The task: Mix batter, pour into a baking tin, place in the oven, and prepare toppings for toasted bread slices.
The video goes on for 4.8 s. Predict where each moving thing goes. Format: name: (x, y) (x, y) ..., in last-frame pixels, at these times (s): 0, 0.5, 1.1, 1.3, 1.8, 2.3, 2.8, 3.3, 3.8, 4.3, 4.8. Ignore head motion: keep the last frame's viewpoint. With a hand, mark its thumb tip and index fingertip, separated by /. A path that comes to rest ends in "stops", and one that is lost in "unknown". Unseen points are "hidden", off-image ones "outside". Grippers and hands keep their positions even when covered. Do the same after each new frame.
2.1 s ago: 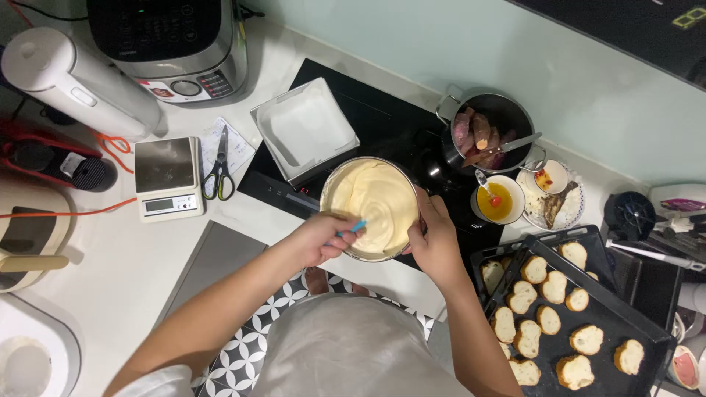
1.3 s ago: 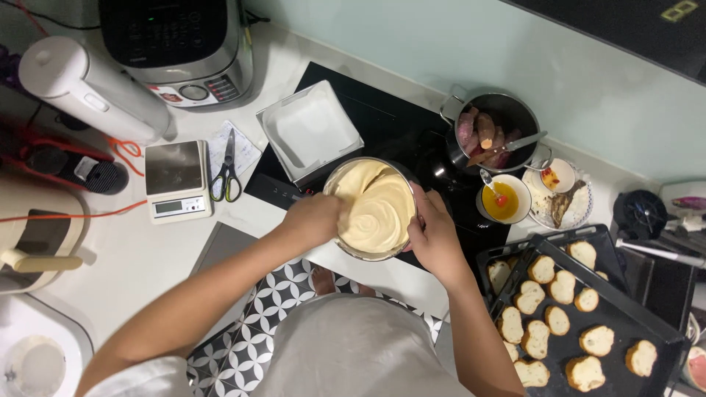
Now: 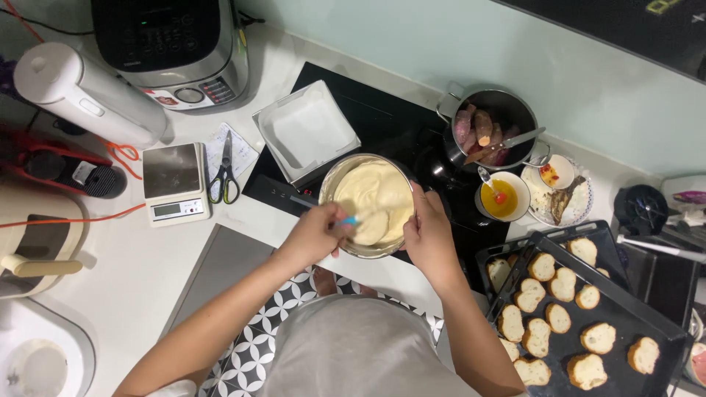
blue-handled spatula: (355, 221) (355, 234) (352, 200) (339, 224) (350, 200) (344, 245) (329, 201) (328, 212) (337, 209) (359, 199) (347, 179)
left hand: (350, 227)/(347, 227) (354, 241)/(351, 240) (334, 204)/(337, 194) (341, 229)/(332, 226) (328, 217)/(345, 203) (335, 247)/(334, 249) (324, 210)/(329, 201) (320, 222)/(326, 216) (328, 216)/(330, 211) (330, 222)/(354, 202) (322, 196)/(323, 193)

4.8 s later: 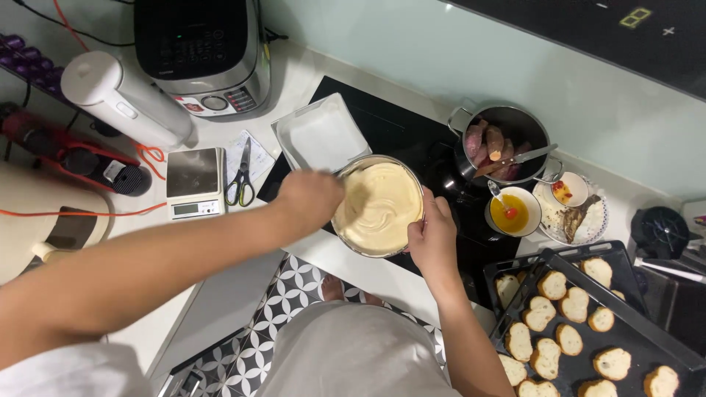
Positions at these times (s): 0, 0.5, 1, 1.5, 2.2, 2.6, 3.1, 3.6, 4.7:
blue-handled spatula: (349, 185) (379, 216) (410, 215) (334, 212) (350, 232) (328, 211) (360, 204) (337, 211) (344, 201)
left hand: (324, 201)/(326, 198) (373, 217)/(373, 224) (387, 220)/(393, 217) (311, 229)/(314, 228) (346, 236)/(342, 240) (322, 224)/(324, 221) (340, 219)/(339, 219) (328, 216)/(329, 220) (325, 208)/(332, 195)
right hand: (415, 223)/(417, 186) (424, 220)/(415, 185) (424, 218)/(417, 182) (419, 216)/(414, 179) (413, 222)/(411, 183) (413, 224)/(410, 185) (405, 225)/(401, 187) (407, 224)/(403, 186) (407, 210)/(404, 174)

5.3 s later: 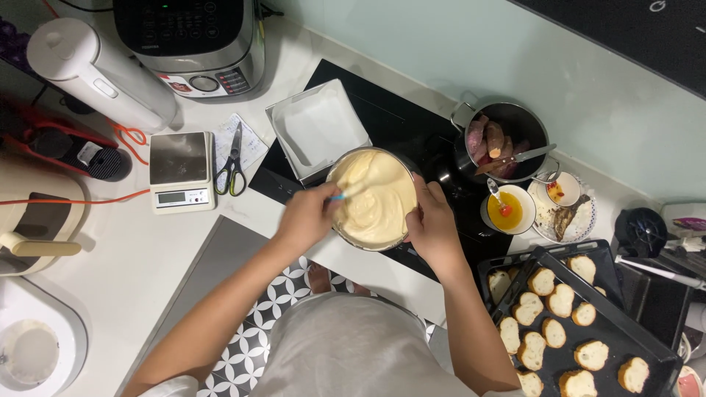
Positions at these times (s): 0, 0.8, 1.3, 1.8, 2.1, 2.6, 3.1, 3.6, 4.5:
steel mixing bowl: (374, 198) (373, 196) (365, 205) (356, 210) (351, 208) (357, 209) (359, 211) (364, 206) (358, 212)
blue-handled spatula: (344, 195) (338, 196) (356, 211) (312, 225) (347, 230) (339, 241) (326, 206) (337, 208) (327, 256)
left hand: (338, 206)/(341, 198) (321, 210)/(332, 189) (348, 218)/(349, 214) (295, 254)/(309, 226) (340, 237)/(347, 232) (341, 245)/(340, 238) (314, 217)/(317, 207) (333, 217)/(333, 213) (312, 264)/(316, 264)
right hand: (413, 212)/(414, 173) (413, 207)/(412, 170) (409, 214)/(407, 177) (392, 226)/(391, 185) (388, 222)/(384, 183) (396, 219)/(393, 183) (396, 217)/(394, 182) (405, 217)/(404, 177) (390, 215)/(389, 180)

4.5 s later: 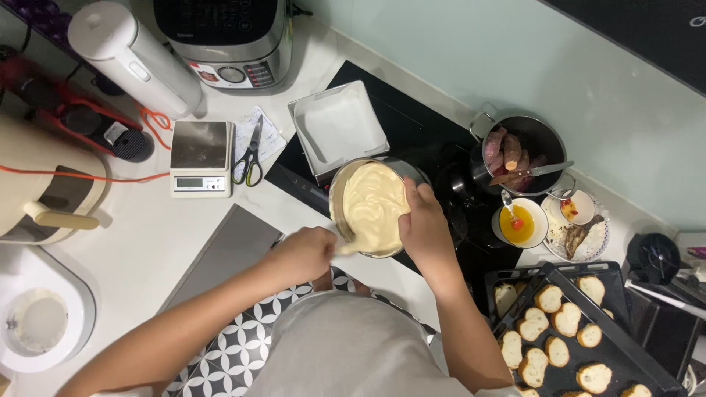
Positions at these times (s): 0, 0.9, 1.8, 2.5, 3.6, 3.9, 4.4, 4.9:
steel mixing bowl: (376, 207) (385, 202) (386, 204) (386, 202) (382, 201) (381, 204) (385, 202) (387, 198)
blue-handled spatula: (341, 249) (406, 201) (354, 215) (374, 211) (382, 206) (370, 190) (360, 199) (360, 176)
left hand: (325, 256)/(329, 256) (383, 200)/(382, 192) (338, 217)/(342, 215) (351, 226)/(379, 209) (362, 220)/(377, 211) (355, 200)/(353, 198) (350, 207)/(352, 202) (335, 187)/(337, 185)
right hand: (408, 213)/(409, 178) (428, 212)/(420, 171) (426, 213)/(429, 178) (424, 214)/(427, 176) (419, 210)/(417, 174) (416, 210)/(415, 174) (421, 211)/(419, 173) (425, 203)/(422, 168)

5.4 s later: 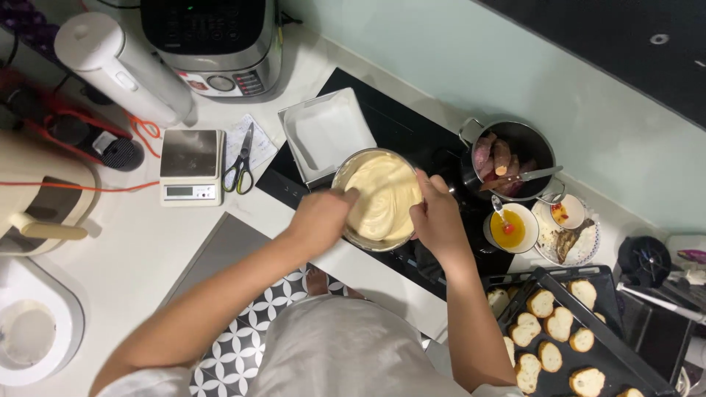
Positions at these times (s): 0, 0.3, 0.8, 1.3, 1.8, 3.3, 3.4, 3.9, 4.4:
steel mixing bowl: (378, 200) (380, 197) (383, 197) (381, 198) (401, 192) (398, 194) (394, 185) (387, 154) (377, 124)
blue-handled spatula: (353, 204) (349, 210) (341, 200) (350, 193) (366, 192) (357, 134) (356, 118) (344, 172) (338, 97)
left hand: (346, 211)/(352, 197) (339, 223)/(344, 217) (314, 217)/(323, 207) (342, 209)/(352, 195) (345, 199)/(351, 172) (316, 147)/(329, 137) (311, 141)/(316, 132) (316, 161)/(329, 157) (313, 117)/(315, 117)
right hand: (417, 206)/(415, 170) (418, 206)/(413, 166) (423, 206)/(418, 166) (418, 205)/(417, 167) (444, 203)/(435, 171) (414, 197)/(397, 174) (415, 190)/(400, 167) (420, 163)/(405, 140) (404, 128)/(386, 110)

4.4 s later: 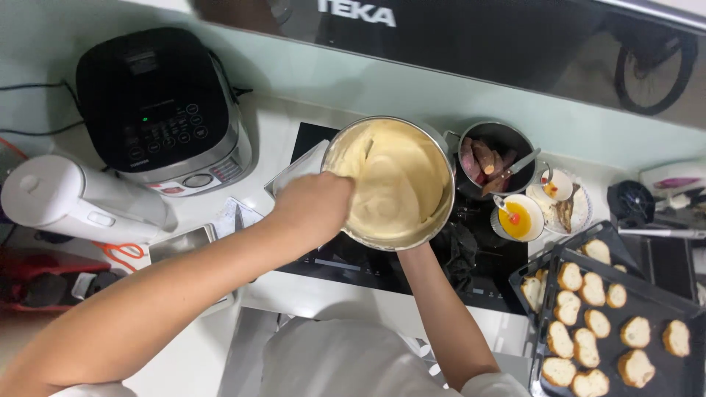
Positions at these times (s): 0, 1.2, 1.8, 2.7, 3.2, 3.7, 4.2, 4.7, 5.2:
steel mixing bowl: (387, 183) (376, 164) (373, 146) (374, 128) (375, 128) (375, 128) (368, 125) stops
blue-handled spatula: (355, 176) (345, 163) (313, 156) (344, 140) (334, 140) (336, 137) (309, 155) (301, 161) (296, 184)
left hand: (336, 203)/(338, 202) (336, 168)/(333, 166) (292, 177)/(306, 158) (342, 167)/(340, 168) (331, 161)/(330, 160) (329, 161)/(327, 159) (309, 169)/(316, 152) (295, 178)/(298, 168) (288, 198)/(279, 189)
right hand: (416, 181)/(390, 167) (405, 160)/(374, 148) (429, 122)/(385, 108) (389, 113)/(364, 110) (391, 109)/(363, 105) (396, 109)/(372, 106) (421, 80)/(384, 73) (424, 78)/(395, 73) (428, 80)/(389, 71)

